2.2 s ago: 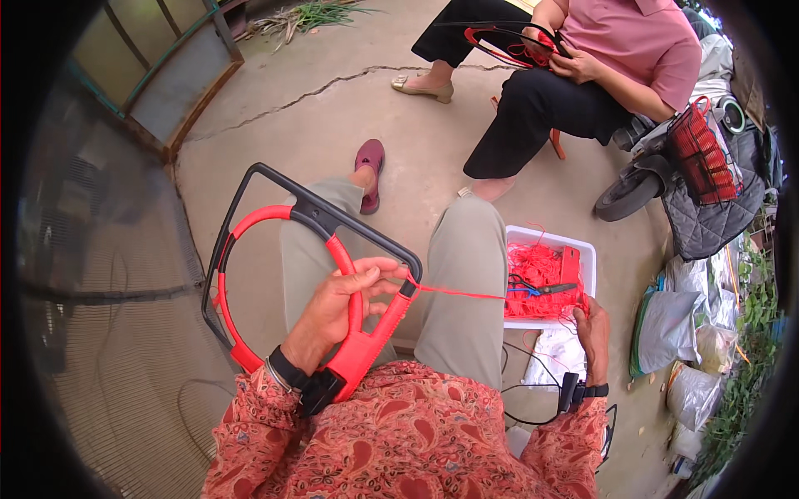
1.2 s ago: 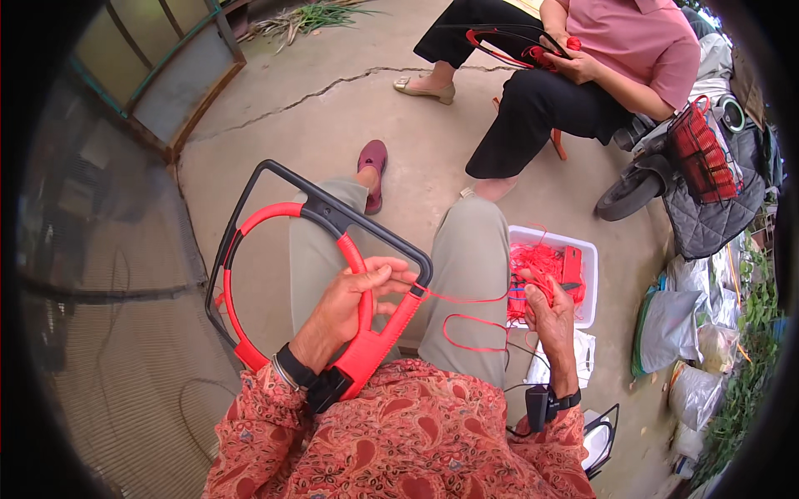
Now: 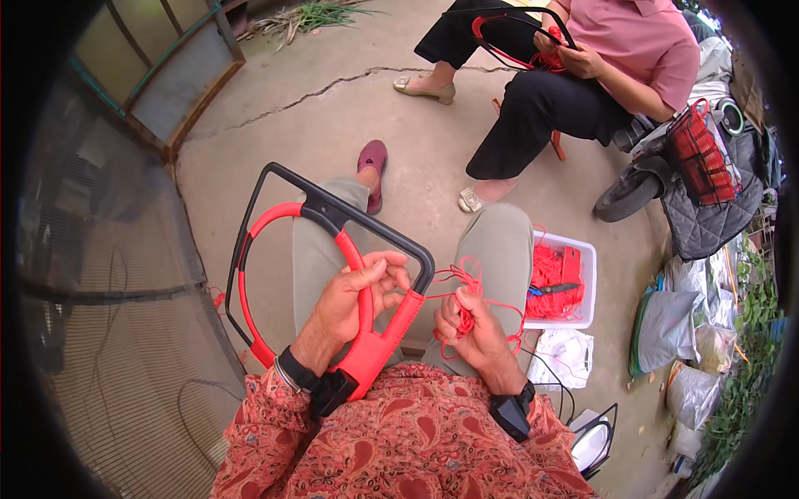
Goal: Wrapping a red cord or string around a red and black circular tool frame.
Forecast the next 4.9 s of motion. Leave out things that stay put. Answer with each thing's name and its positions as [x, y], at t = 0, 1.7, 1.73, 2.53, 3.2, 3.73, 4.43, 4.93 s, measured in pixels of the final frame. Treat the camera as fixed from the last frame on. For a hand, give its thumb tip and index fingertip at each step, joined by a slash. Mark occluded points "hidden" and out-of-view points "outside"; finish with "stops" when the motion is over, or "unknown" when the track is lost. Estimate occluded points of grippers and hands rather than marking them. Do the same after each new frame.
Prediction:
bundle of red cord: [466, 307] [454, 288] [455, 288] [451, 268] [455, 272] [508, 235] [382, 270] [415, 275]
left hand: [380, 259]/[403, 260] [401, 287]/[412, 274] [402, 287]/[412, 274] [372, 275]/[379, 264] [418, 298]/[426, 300] [415, 295]/[420, 301] [409, 277]/[415, 270] [411, 276]/[414, 280]
right hand: [465, 290]/[459, 313] [426, 293]/[428, 298] [426, 295]/[427, 299] [431, 275]/[428, 285] [432, 282]/[426, 285] [501, 246]/[488, 234] [421, 279]/[413, 270] [461, 266]/[443, 234]

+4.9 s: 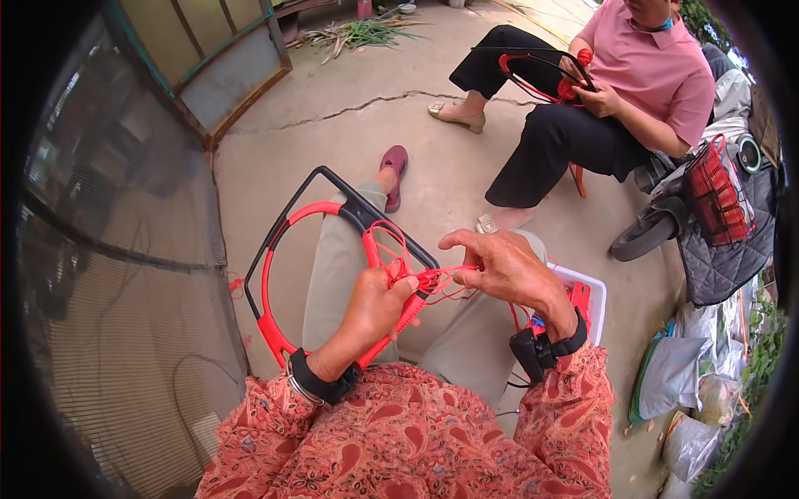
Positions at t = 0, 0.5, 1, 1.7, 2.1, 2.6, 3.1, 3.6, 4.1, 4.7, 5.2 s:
bundle of red cord: [418, 278] [412, 277] [423, 279] [635, 366] [523, 306] [579, 359] [461, 292] [476, 313] [479, 312] [489, 327] [525, 307]
left hand: [415, 279]/[418, 284] [410, 281]/[412, 287] [415, 292]/[415, 296] [401, 267]/[408, 253] [417, 277]/[423, 267] [416, 272]/[422, 258] [423, 274]/[426, 261] [433, 276]/[435, 279] [424, 275]/[426, 275] [422, 279]/[426, 280] [425, 280]/[428, 281]
right hand: [462, 275]/[449, 244] [455, 281]/[447, 279] [429, 297]/[423, 283] [662, 351]/[653, 364] [504, 303]/[512, 283] [572, 353]/[569, 356] [442, 292]/[438, 301] [457, 313]/[470, 331] [465, 308]/[468, 324] [470, 326]/[477, 331] [506, 306]/[508, 287]

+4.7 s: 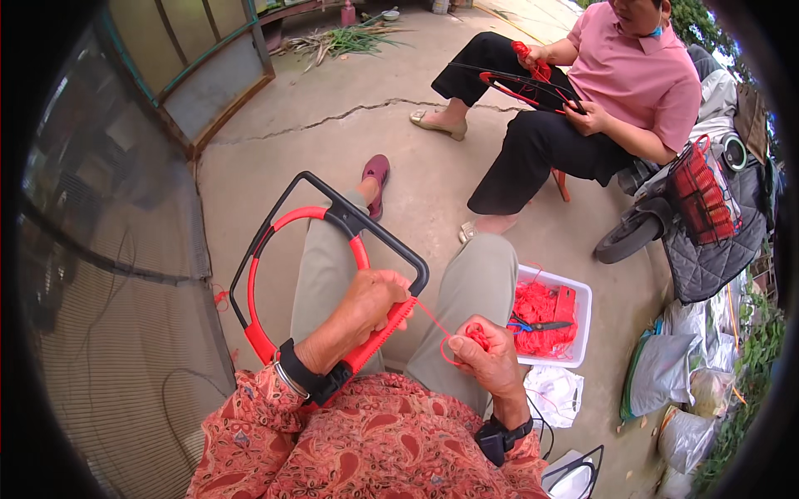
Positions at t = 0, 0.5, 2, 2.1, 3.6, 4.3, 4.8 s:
bundle of red cord: [473, 337] [509, 316] [494, 287] [496, 278] [424, 277] [427, 282] [420, 275]
left hand: [405, 291]/[409, 292] [408, 292]/[411, 292] [429, 307]/[425, 301] [428, 305]/[424, 300] [403, 264]/[404, 274] [409, 276]/[402, 278] [408, 273]/[406, 280]
right hand: [454, 337]/[462, 341] [490, 316]/[492, 297] [475, 281]/[482, 285] [479, 276]/[487, 278] [407, 277]/[404, 269] [404, 285]/[418, 266] [412, 288]/[415, 269]

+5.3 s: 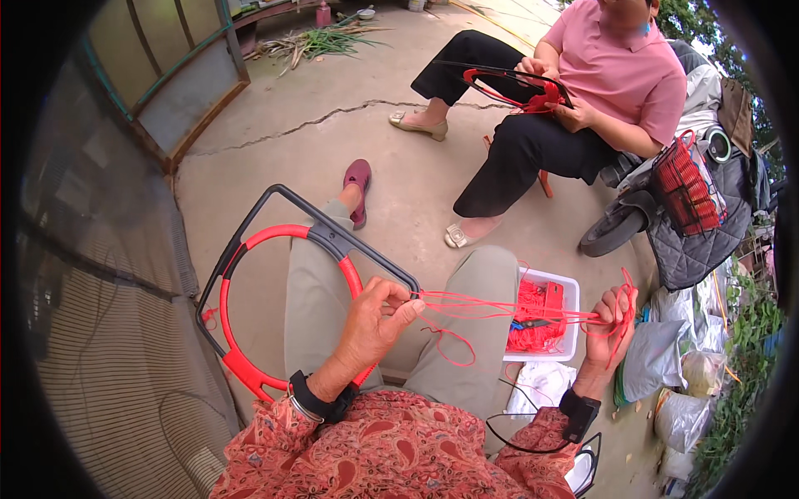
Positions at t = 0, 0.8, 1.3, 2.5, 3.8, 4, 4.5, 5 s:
red and black circular tool frame: [302, 296] [315, 297] [312, 297] [319, 303] [334, 276] [331, 275] [333, 295] [358, 296]
bundle of red cord: [614, 312] [497, 353] [512, 321] [443, 357] [472, 264] [484, 256] [513, 236] [503, 284]
left hand: [416, 305]/[409, 302] [407, 319]/[407, 303] [406, 316]/[408, 300] [403, 310]/[407, 301] [127, 366]/[82, 250] [302, 258]/[303, 232] [416, 288]/[432, 283] [439, 293]/[444, 298]
right hand: [639, 293]/[630, 305] [490, 344]/[490, 351] [497, 319]/[493, 310] [425, 350]/[430, 368] [433, 259]/[429, 257] [451, 251]/[442, 253] [481, 228]/[464, 231] [489, 267]/[476, 273]

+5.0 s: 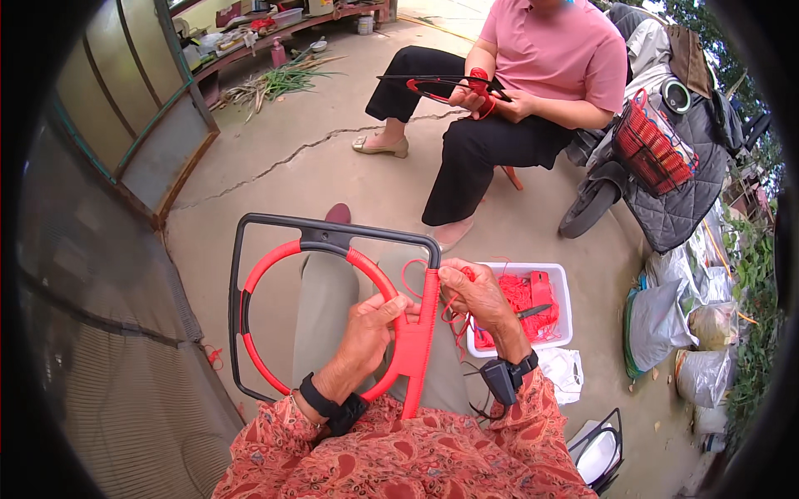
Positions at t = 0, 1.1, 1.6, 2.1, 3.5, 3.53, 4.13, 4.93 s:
red and black circular tool frame: [332, 312] [318, 317] [311, 322] [319, 317] [304, 314] [306, 313] [318, 303] [341, 302]
bundle of red cord: [462, 281] [457, 306] [453, 297] [466, 301] [450, 288] [457, 284] [404, 268] [430, 292]
left hand: [402, 298]/[409, 302] [403, 280]/[424, 272] [393, 288]/[408, 271] [405, 294]/[414, 277] [385, 303]/[394, 287] [385, 303]/[394, 287] [419, 314]/[421, 306] [417, 321]/[426, 294]
right hand: [445, 268]/[436, 275] [437, 286]/[434, 292] [439, 276]/[440, 288] [447, 288]/[445, 301] [457, 304]/[456, 286] [460, 301]/[460, 283] [412, 299]/[405, 277] [432, 308]/[414, 260]

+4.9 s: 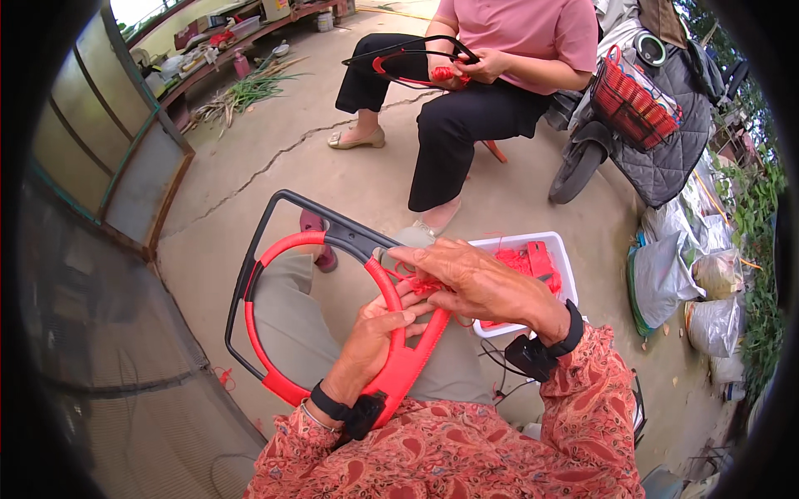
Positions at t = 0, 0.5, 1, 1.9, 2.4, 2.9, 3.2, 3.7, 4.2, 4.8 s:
red and black circular tool frame: [335, 306] [339, 311] [339, 313] [307, 325] [308, 324] [284, 335] [295, 325] [284, 327] [294, 324] [295, 323]
bundle of red cord: [422, 282] [425, 283] [426, 279] [603, 255] [540, 288] [561, 306] [523, 296] [535, 289] [515, 278] [550, 284]
left hand: [415, 313]/[420, 283] [404, 314]/[407, 281] [402, 329]/[416, 290] [364, 310]/[377, 281] [376, 321]/[388, 296] [335, 309]/[348, 283] [369, 318]/[380, 293] [362, 320]/[374, 294] [376, 317]/[384, 291] [375, 316]/[384, 292]
right hand: [428, 298]/[401, 252] [462, 308]/[453, 300] [444, 300]/[434, 266] [620, 249]/[610, 245] [538, 288]/[527, 281] [548, 305]/[549, 315] [516, 287]/[505, 296] [515, 292]/[519, 295] [504, 277]/[498, 269] [531, 282]/[528, 281]

